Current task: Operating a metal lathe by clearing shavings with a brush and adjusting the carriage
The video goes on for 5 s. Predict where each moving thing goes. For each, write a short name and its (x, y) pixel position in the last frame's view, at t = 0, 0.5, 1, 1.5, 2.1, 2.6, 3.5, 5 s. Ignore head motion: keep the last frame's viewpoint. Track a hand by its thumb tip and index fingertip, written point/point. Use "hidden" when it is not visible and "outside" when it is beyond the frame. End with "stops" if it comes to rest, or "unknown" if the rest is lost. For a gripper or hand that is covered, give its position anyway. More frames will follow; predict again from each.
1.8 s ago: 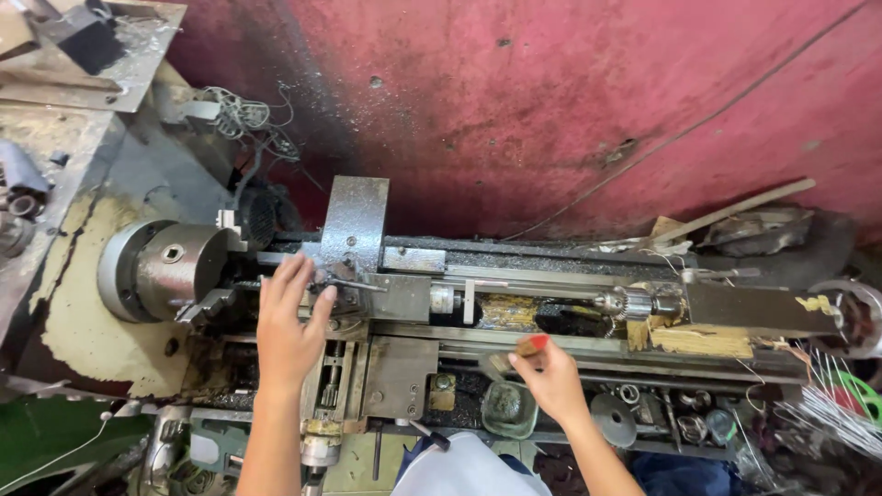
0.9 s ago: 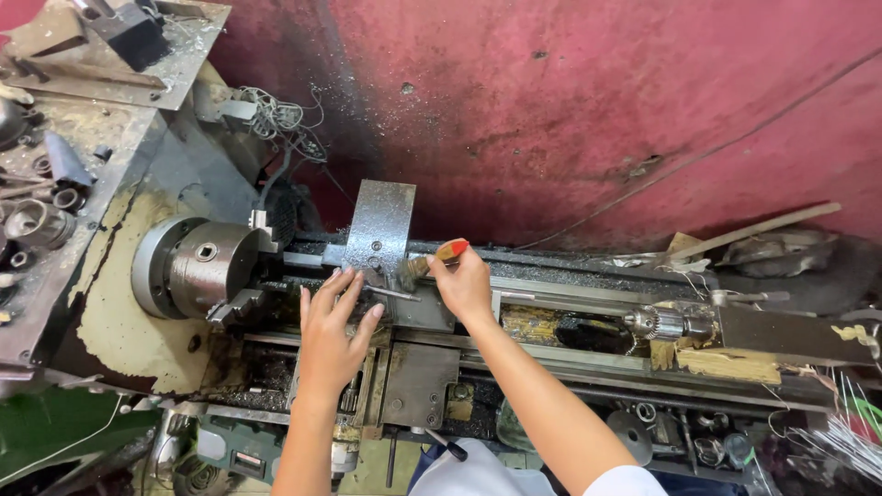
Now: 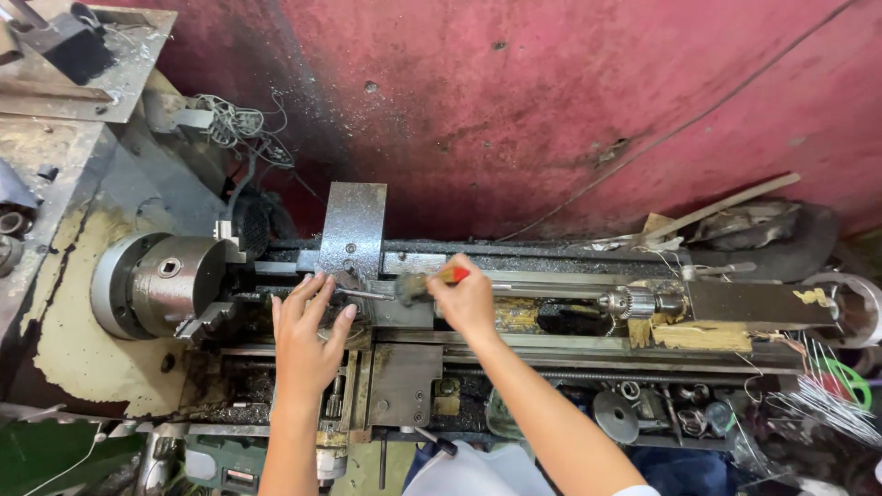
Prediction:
small paintbrush with red-tipped handle: (431, 281) (419, 284) (435, 284) (417, 299) (418, 322) (422, 362) (499, 366) (450, 345)
right hand: (429, 280)/(438, 278) (405, 285)/(414, 281) (432, 283)/(441, 279) (399, 305)/(405, 301) (403, 323)/(409, 322) (421, 368)/(420, 370) (497, 368)/(499, 366) (451, 344)/(453, 339)

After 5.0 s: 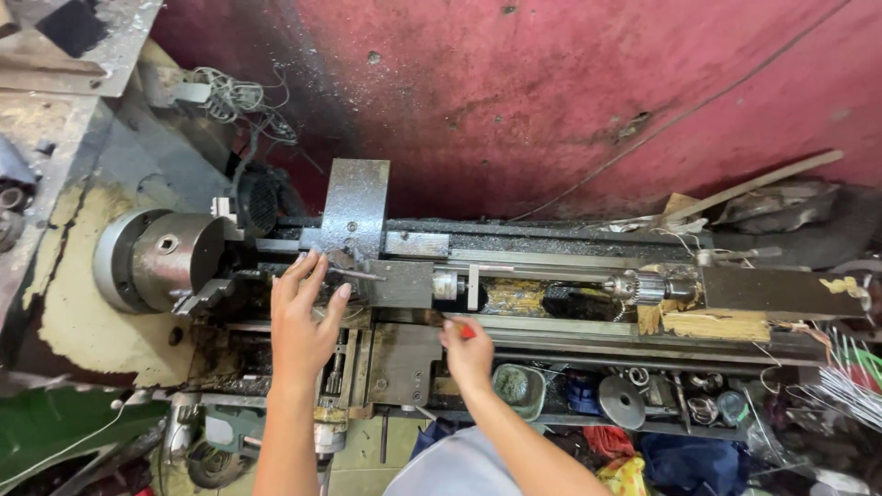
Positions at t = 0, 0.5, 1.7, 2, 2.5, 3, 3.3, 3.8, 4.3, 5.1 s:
small paintbrush with red-tipped handle: (449, 325) (514, 335) (608, 346) (503, 337) (588, 344) (592, 332) (496, 300) (624, 318) (570, 312) (531, 239)
right hand: (449, 325)/(453, 319) (517, 337)/(522, 329) (599, 352)/(604, 346) (501, 340)/(503, 337) (588, 346)/(591, 345) (592, 339)/(595, 333) (488, 305)/(489, 291) (619, 318)/(625, 310) (572, 319)/(575, 309) (538, 229)/(533, 232)

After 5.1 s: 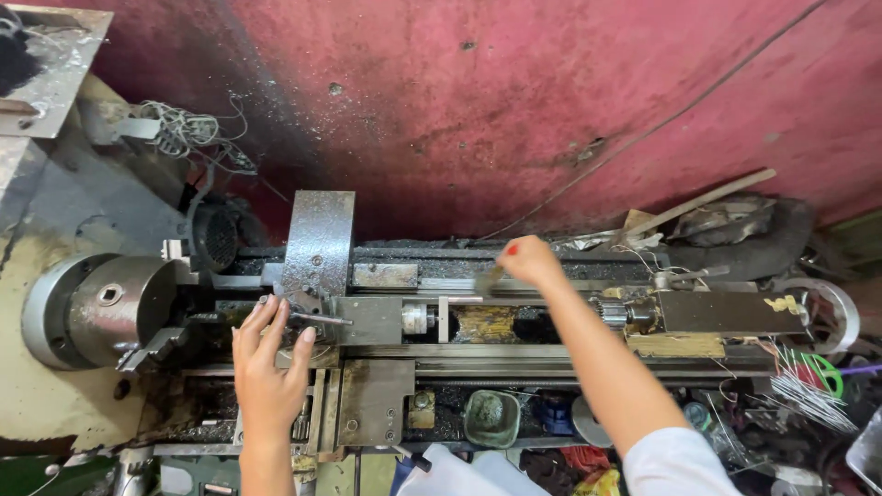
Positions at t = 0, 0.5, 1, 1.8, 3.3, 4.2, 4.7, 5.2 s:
small paintbrush with red-tipped handle: (498, 269) (604, 265) (476, 268) (595, 270) (423, 255) (401, 266) (419, 257) (435, 261)
right hand: (504, 259)/(500, 262) (610, 258)/(611, 259) (482, 264)/(476, 265) (598, 258)/(605, 264) (426, 248)/(425, 250) (408, 258)/(404, 263) (424, 249)/(422, 252) (442, 254)/(440, 257)

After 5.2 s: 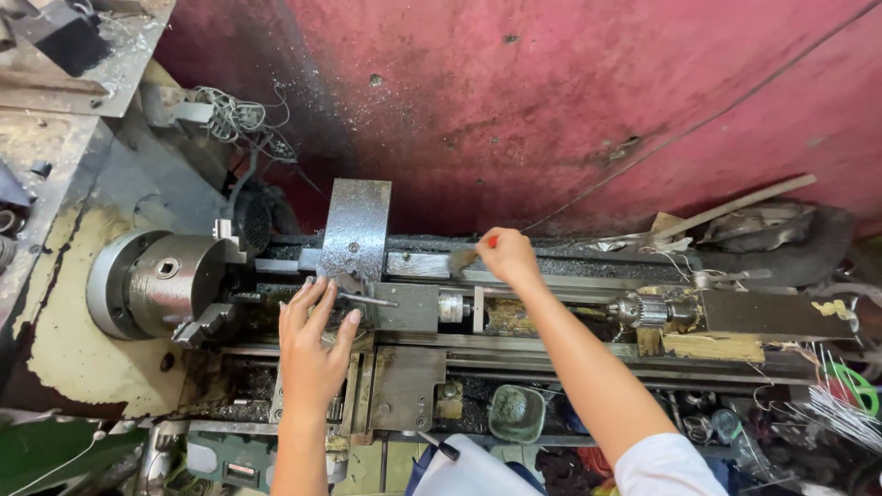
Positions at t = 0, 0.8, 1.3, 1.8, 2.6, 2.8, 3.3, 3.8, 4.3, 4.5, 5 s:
small paintbrush with red-tipped handle: (474, 252) (509, 400) (510, 398) (544, 400) (688, 416) (616, 412) (628, 406) (700, 414) (620, 385) (641, 355) (517, 357)
right hand: (481, 245)/(479, 248) (517, 414)/(514, 396) (512, 414)/(511, 399) (551, 417)/(549, 401) (682, 430)/(689, 421) (614, 427)/(617, 414) (635, 421)/(635, 408) (693, 426)/(701, 418) (621, 399)/(625, 387) (632, 366)/(642, 361) (513, 366)/(517, 361)

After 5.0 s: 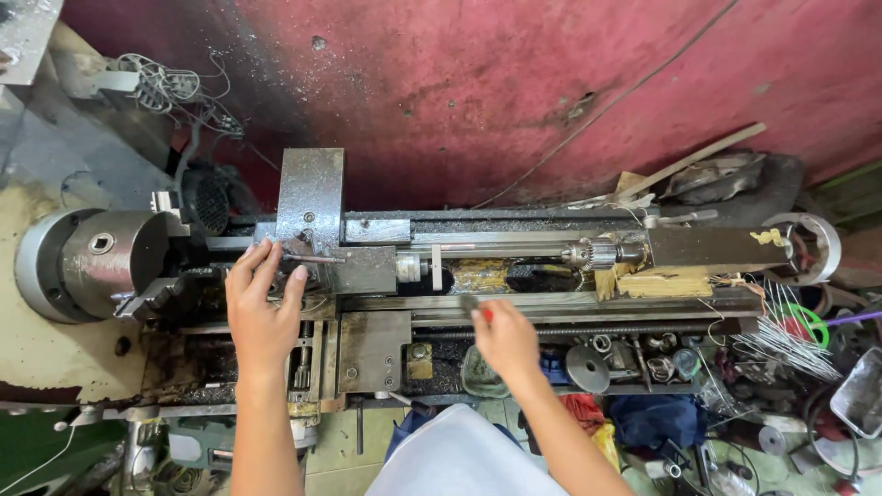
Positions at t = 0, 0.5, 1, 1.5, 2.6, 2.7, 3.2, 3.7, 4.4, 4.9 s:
small paintbrush with red-tipped handle: (477, 307) (454, 303) (597, 303) (528, 297) (460, 311) (477, 311) (492, 310) (608, 304) (608, 300) (506, 317)
right hand: (473, 316)/(478, 311) (457, 303)/(458, 298) (601, 303)/(605, 301) (523, 307)/(526, 303) (463, 329)/(460, 320) (479, 323)/(478, 314) (500, 314)/(501, 309) (610, 310)/(616, 306) (606, 310)/(613, 305) (507, 325)/(507, 319)

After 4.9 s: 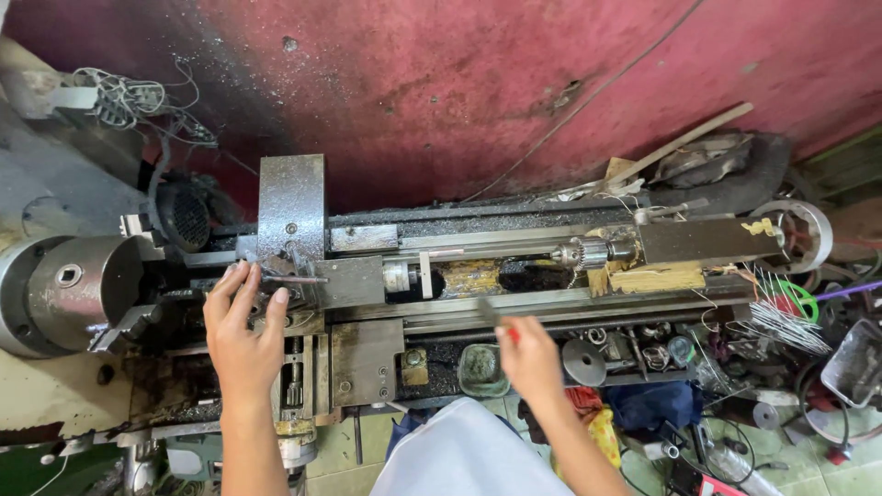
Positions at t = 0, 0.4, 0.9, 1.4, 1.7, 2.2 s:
small paintbrush with red-tipped handle: (499, 322) (571, 309) (502, 334) (472, 345) (442, 344) (454, 355)
right hand: (500, 330)/(500, 324) (576, 313)/(579, 309) (507, 340)/(506, 332) (479, 354)/(476, 343) (453, 354)/(448, 344) (463, 365)/(460, 351)

